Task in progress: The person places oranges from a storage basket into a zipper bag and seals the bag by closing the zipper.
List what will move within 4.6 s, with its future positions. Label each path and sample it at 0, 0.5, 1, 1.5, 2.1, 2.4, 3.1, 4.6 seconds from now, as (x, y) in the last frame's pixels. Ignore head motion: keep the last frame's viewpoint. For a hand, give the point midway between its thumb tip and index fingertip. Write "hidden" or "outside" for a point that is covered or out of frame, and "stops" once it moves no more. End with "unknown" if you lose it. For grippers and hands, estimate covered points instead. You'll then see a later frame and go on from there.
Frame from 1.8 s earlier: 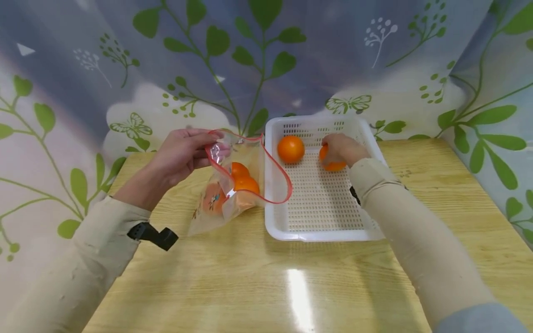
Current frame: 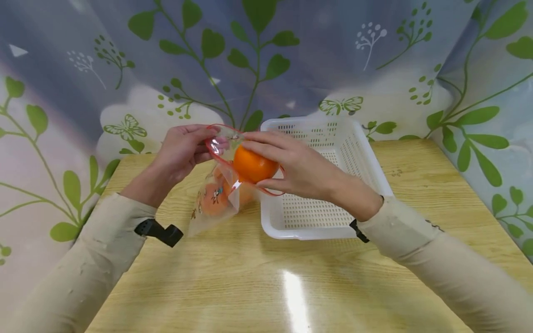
orange: (255, 162) (245, 172) (244, 174) (239, 189) (218, 211) stops
orange: (286, 150) (286, 150) (286, 150) (286, 150) (286, 150) (286, 150) (284, 151) (295, 140)
right hand: (252, 166) (243, 163) (240, 169) (233, 183) (265, 138) (288, 127) (276, 149) (288, 135)

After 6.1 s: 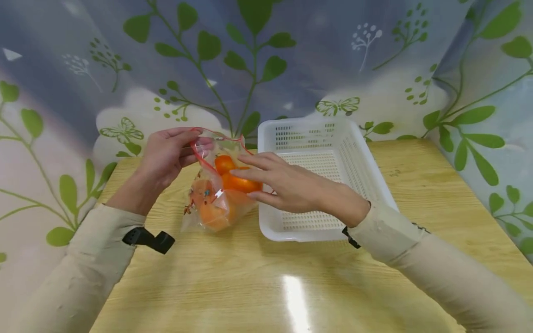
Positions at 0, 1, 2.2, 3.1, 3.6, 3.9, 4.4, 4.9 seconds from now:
clear zipper bag with red seal and cartoon print: (221, 185) (220, 181) (206, 182) (205, 180) (207, 179) stops
left hand: (207, 132) (199, 128) (174, 129) (156, 143) (169, 147) (170, 144) (195, 165) (220, 134)
right hand: (244, 185) (237, 207) (230, 170) (224, 138) (232, 137) (236, 135) stops

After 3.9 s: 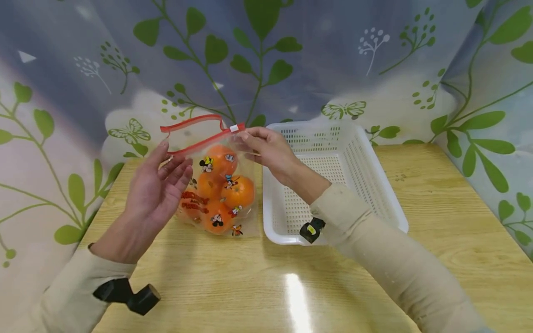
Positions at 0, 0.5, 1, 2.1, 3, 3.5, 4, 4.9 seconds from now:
left hand: (176, 146) (202, 167) (226, 137) (238, 128) (240, 135) (243, 136) (236, 142) (195, 150)
right hand: (242, 138) (242, 139) (242, 140) (243, 131) (247, 139) (246, 138) (251, 141) (260, 139)

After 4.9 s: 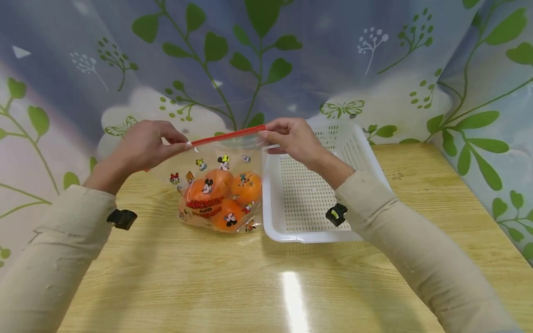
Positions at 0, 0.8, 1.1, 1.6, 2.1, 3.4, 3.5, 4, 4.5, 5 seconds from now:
clear zipper bag with red seal and cartoon print: (217, 183) (217, 182) (218, 183) (217, 182) (214, 186) (206, 198) (207, 199) (203, 202) (207, 197) (210, 184)
left hand: (194, 148) (157, 156) (159, 156) (165, 162) (163, 164) (172, 157) (173, 158) (161, 173) (194, 200) (200, 180)
right hand: (260, 137) (265, 137) (266, 138) (265, 138) (263, 144) (252, 144) (251, 142) (235, 188) (235, 199) (234, 198)

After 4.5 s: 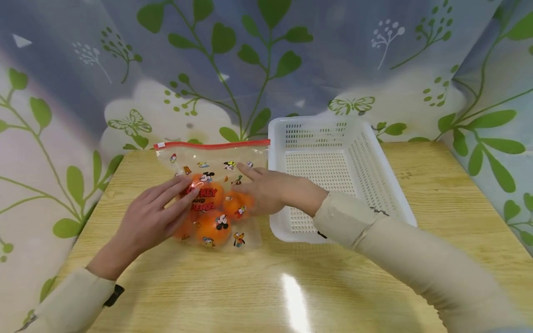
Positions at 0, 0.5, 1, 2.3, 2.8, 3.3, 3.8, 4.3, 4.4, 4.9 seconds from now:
clear zipper bag with red seal and cartoon print: (212, 194) (216, 182) (217, 176) (221, 174) (222, 173) (221, 175) (219, 175) (220, 175) stops
left hand: (199, 198) (205, 177) (208, 166) (212, 165) (214, 159) (212, 170) (212, 165) (215, 151) (216, 150) (220, 170)
right hand: (241, 197) (240, 196) (237, 199) (239, 201) (241, 199) (249, 210) (229, 198) (246, 200) (247, 200) (245, 205)

